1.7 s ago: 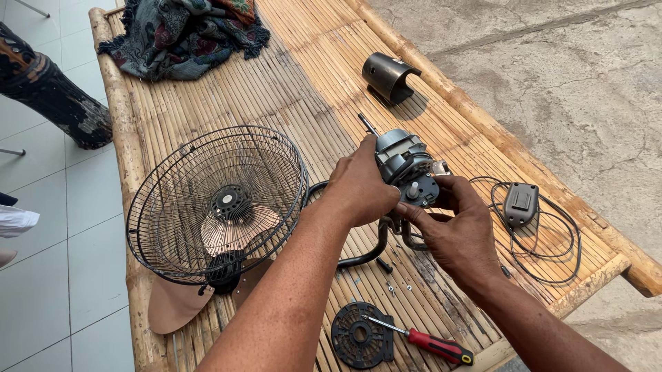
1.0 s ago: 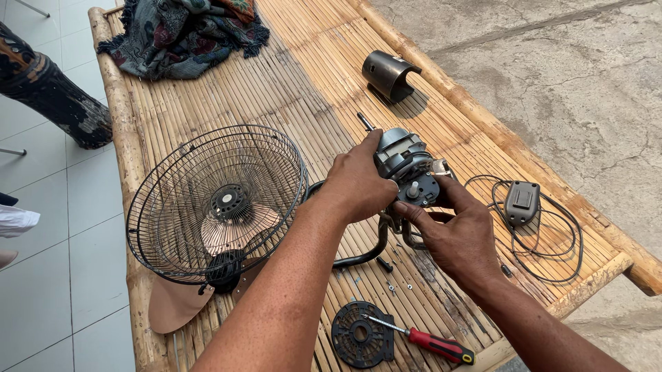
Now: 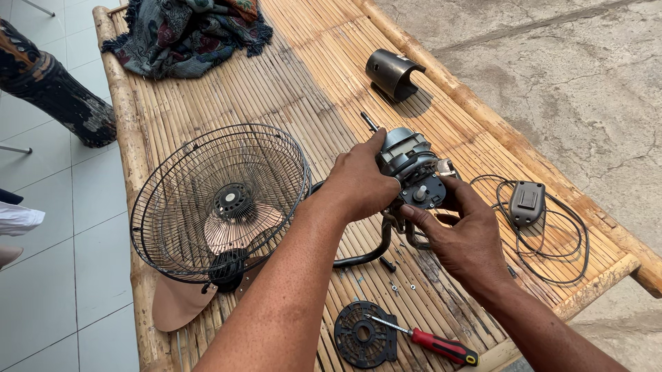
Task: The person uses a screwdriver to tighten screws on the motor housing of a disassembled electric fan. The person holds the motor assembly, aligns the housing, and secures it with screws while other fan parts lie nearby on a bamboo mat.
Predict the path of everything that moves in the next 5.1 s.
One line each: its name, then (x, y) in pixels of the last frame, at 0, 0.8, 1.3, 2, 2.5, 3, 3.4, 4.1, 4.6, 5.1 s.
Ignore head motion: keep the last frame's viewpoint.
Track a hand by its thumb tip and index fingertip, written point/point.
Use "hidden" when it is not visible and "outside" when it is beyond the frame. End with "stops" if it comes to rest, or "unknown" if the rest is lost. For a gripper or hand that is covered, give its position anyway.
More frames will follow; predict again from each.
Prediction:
grey metal fan motor assembly: (409, 164) (407, 165) (412, 165) (403, 159) (403, 153) (408, 149) (411, 136) (431, 133) (430, 152) (430, 159)
left hand: (385, 197)/(377, 133) (437, 217)/(369, 131) (437, 222)/(375, 131) (433, 217)/(369, 128) (433, 211)/(373, 121) (442, 206)/(374, 116) (456, 187)/(382, 108) (471, 202)/(388, 111) (468, 223)/(430, 119) (449, 216)/(428, 131)
right hand: (405, 215)/(429, 186) (408, 215)/(439, 183) (405, 222)/(442, 187) (425, 290)/(426, 292) (457, 226)/(458, 201) (451, 217)/(404, 130) (448, 213)/(404, 136) (479, 200)/(431, 125) (467, 215)/(425, 140) (508, 256)/(509, 245)

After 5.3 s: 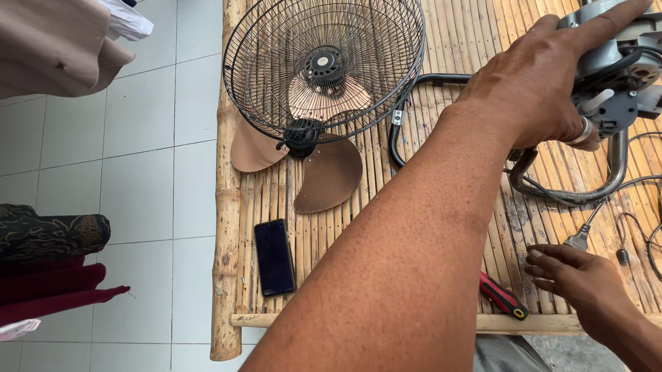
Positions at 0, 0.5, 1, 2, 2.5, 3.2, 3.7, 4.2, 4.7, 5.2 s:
grey metal fan motor assembly: (614, 57) (623, 69) (643, 64) (641, 53) (645, 54) (648, 59) (645, 59) (641, 56) (641, 53) (626, 58)
small silver screw: (495, 212) (495, 212) (502, 218) (516, 231) hidden hidden hidden hidden hidden (627, 178)
left hand: (589, 136)/(640, 8) (609, 133)/(623, 33) (620, 140)/(651, 15) (613, 142)/outside (613, 144)/outside (619, 145)/(656, 13) (615, 143)/(651, 14) (615, 140)/(648, 15) (611, 143)/outside (592, 152)/outside
right hand: (544, 251)/(539, 247) (511, 231)/(510, 217) (505, 228)/(507, 219) (529, 233)/(518, 231) (493, 227)/(495, 220) (496, 223)/(502, 222) (497, 230)/(504, 231) (498, 215)/(507, 207) (517, 207)/(519, 206) (623, 187)/(618, 178)

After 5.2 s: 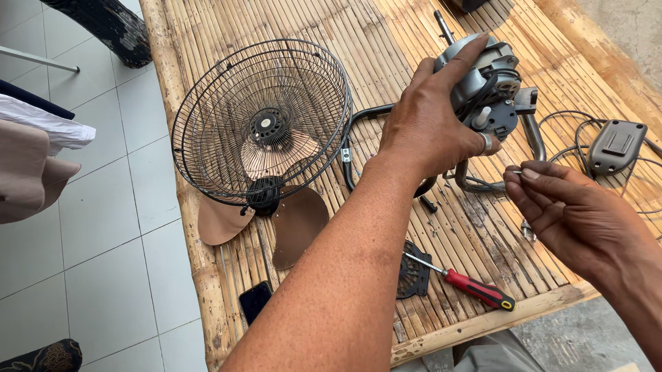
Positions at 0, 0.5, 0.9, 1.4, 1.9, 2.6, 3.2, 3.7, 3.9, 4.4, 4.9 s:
red and black screwdriver: (464, 283) (464, 283) (464, 283) (464, 283) (464, 283) (464, 283) (462, 283) (560, 226) (566, 206) (554, 202) (553, 199)
small silver screw: (516, 172) (508, 121) (506, 117) (506, 114) (503, 111) (501, 116) hidden hidden hidden hidden hidden
left hand: (493, 154)/(484, 38) (493, 156)/(478, 40) (493, 156)/(478, 40) (492, 157)/(477, 42) (490, 156)/(474, 41) (490, 157)/(473, 42) (489, 159)/(471, 46) (497, 160)/(482, 42) stops
right hand: (533, 173)/(528, 167) (520, 124)/(513, 115) (511, 120)/(514, 109) (509, 118)/(515, 113) (510, 113)/(513, 112) (509, 123)/(506, 119) (470, 299)/(472, 273) (572, 246)/(559, 233) (576, 225)/(557, 225) (565, 218)/(547, 216) (564, 213)/(545, 213)

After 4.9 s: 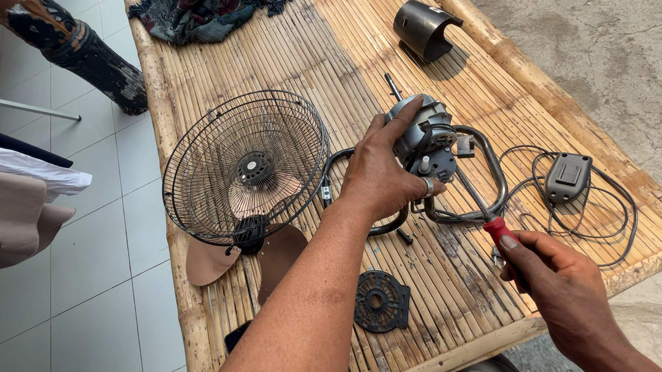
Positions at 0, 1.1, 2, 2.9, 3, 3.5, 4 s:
right hand: (513, 245)/(499, 245) (510, 242)/(493, 253) (514, 236)/(497, 245) (515, 232)/(492, 241) (518, 238)/(498, 254) (510, 231)/(483, 247) (514, 235)/(485, 250)

